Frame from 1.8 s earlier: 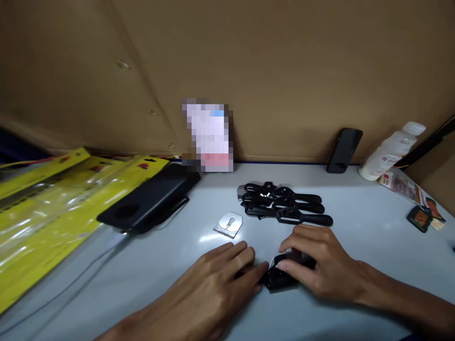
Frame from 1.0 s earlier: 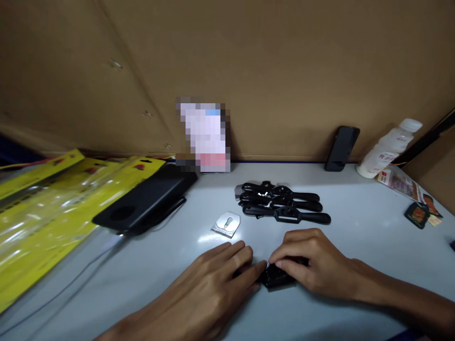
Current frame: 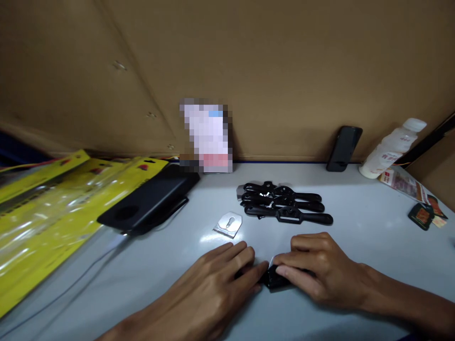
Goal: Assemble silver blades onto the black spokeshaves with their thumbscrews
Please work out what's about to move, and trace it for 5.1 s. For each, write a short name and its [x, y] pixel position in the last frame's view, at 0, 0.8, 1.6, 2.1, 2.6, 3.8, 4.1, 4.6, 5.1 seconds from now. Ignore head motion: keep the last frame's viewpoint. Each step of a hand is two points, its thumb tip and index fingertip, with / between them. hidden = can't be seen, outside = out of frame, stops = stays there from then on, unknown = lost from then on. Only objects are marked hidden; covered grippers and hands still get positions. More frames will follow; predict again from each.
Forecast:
left hand: [256, 279]/[270, 271] [256, 278]/[270, 268] [254, 279]/[271, 264] [255, 278]/[274, 256] [255, 277]/[271, 260] stops
right hand: [279, 272]/[283, 284] [286, 250]/[301, 273] [304, 272]/[287, 265] [299, 272]/[283, 267] [296, 266]/[281, 267] [302, 272]/[287, 262] [303, 272]/[280, 254] [301, 270]/[273, 263] [283, 267]/[271, 261]

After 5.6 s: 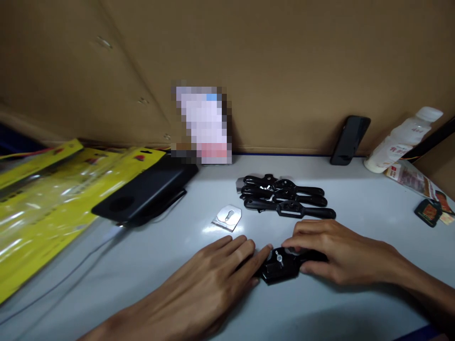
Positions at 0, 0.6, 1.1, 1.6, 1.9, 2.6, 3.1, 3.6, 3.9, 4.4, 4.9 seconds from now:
right hand: [304, 266]/[282, 259] [299, 263]/[285, 260] [301, 265]/[284, 261] [301, 265]/[284, 261] [301, 264]/[284, 261] [289, 263]/[269, 252] [282, 264]/[275, 257] [297, 254]/[295, 258] [301, 264]/[296, 264] [312, 268]/[304, 275] [305, 261]/[297, 264]

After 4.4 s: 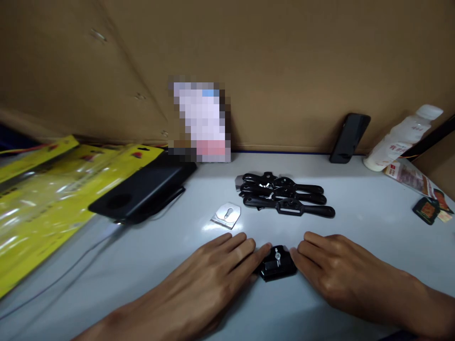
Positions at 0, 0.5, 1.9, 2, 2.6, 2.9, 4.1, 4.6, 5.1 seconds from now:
black spokeshave: [278, 263] [278, 263] [275, 266] [275, 266] [283, 263] [278, 264] [278, 267] [363, 247] [359, 196]
left hand: [244, 270]/[273, 247] [252, 270]/[271, 247] [249, 269]/[273, 251] [249, 269]/[272, 251] [252, 267]/[273, 251] [254, 268]/[273, 251] [255, 272]/[274, 256] unknown
right hand: [311, 266]/[303, 272] [304, 259]/[296, 261] [281, 255]/[284, 259] [280, 256]/[285, 262] [307, 206]/[307, 212] [283, 263]/[281, 254] [272, 288]/[275, 254] [372, 244]/[351, 243] [343, 200]/[331, 197]

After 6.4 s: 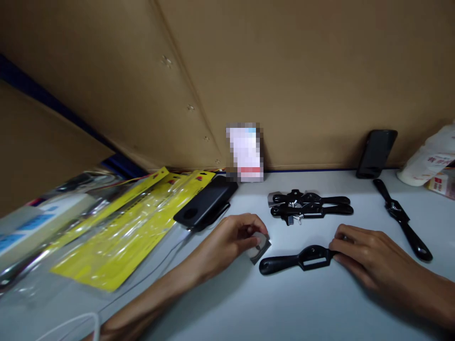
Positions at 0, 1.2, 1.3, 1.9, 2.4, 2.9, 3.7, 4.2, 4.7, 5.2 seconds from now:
black spokeshave: [314, 258] [302, 263] [302, 265] [304, 268] stops
silver slotted blade: [259, 247] [317, 249] [318, 249] [304, 260] stops
black blade cap: [288, 220] [288, 220] [288, 220] [288, 220] [288, 220] [288, 220] [288, 220] [288, 220] [285, 226] [306, 245]
left hand: [265, 237]/[267, 235] [278, 267]/[286, 269] [278, 272]/[287, 272] [278, 274]/[288, 269] [275, 271]/[297, 261] [273, 269]/[299, 261] [279, 270]/[296, 263] [279, 270]/[296, 264] [277, 271]/[297, 262] [276, 269]/[288, 272]
right hand: [337, 252]/[330, 259] [313, 233]/[321, 244] [313, 233]/[318, 243] [308, 249]/[310, 255] [310, 252]/[314, 259] [310, 250]/[314, 259] [302, 219]/[302, 218] [316, 236]/[317, 244] [301, 225]/[278, 226] [305, 240]/[303, 244]

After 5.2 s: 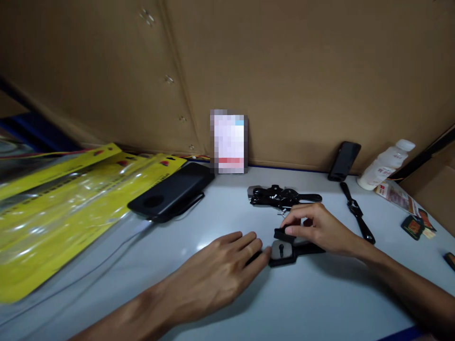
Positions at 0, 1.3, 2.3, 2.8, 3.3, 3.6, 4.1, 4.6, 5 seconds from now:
black spokeshave: [283, 255] [282, 254] [282, 253] [280, 252] [282, 251] [268, 247] [263, 250] [276, 240] [282, 239]
black blade cap: [284, 235] [282, 254] [282, 253] [279, 252] [282, 250] [268, 246] [262, 252] hidden hidden
silver thumbscrew: [283, 211] [282, 214] [284, 244] [277, 240] [282, 244] [270, 239] [260, 243] hidden hidden
left hand: [254, 258]/[265, 260] [253, 257]/[258, 266] [251, 255]/[274, 251] [257, 256]/[266, 259] [253, 253]/[266, 257] [254, 242]/[251, 247] [259, 244]/[260, 244] [274, 239]/[281, 235] [281, 234]/[287, 234]
right hand: [283, 230]/[281, 233] [292, 214]/[281, 214] [290, 243]/[291, 253] [288, 244]/[284, 250] [292, 250]/[287, 239] [292, 262]/[291, 260] [279, 261]/[277, 261] [288, 254]/[287, 255] [295, 217]/[291, 195]

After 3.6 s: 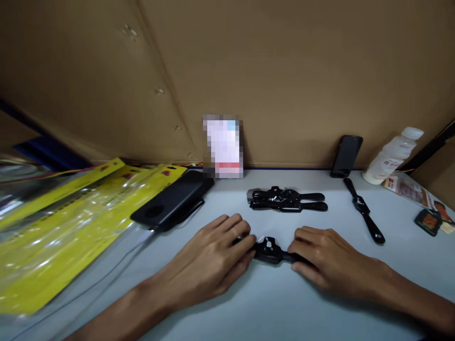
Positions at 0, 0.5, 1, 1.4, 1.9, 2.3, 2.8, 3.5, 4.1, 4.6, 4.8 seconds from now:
black spokeshave: [269, 251] [263, 255] [276, 243] [282, 242] [283, 248] [285, 253] [299, 252] [298, 256] [299, 258] [299, 248] [298, 244]
black blade cap: [269, 250] [263, 255] hidden hidden hidden hidden [299, 252] [298, 255] [299, 258] [299, 247] [298, 243]
silver thumbscrew: [269, 243] [259, 248] hidden hidden hidden hidden [296, 244] [300, 250] [301, 253] [301, 242] [300, 238]
bunch of black spokeshaves: [285, 200] [285, 200] [285, 200] [287, 200] [258, 199] [235, 207] [240, 208] [250, 210] [252, 214] [229, 216] [236, 216]
left hand: [252, 247]/[250, 252] [257, 248]/[259, 249] [274, 243]/[282, 238] [281, 237]/[288, 237] [283, 242]/[286, 245] [283, 248]/[288, 249] [288, 240]/[295, 226] [253, 226]/[260, 193] [267, 224]/[278, 200] [245, 220]/[255, 196] [249, 209]/[254, 192]
right hand: [294, 265]/[293, 263] [280, 266]/[279, 264] [291, 258]/[290, 258] [296, 218]/[291, 196] [246, 216]/[237, 192] [245, 198]/[242, 201] [315, 267]/[309, 265] [323, 270]/[319, 274] [326, 272]/[320, 275] [321, 264]/[314, 266] [318, 260]/[313, 260]

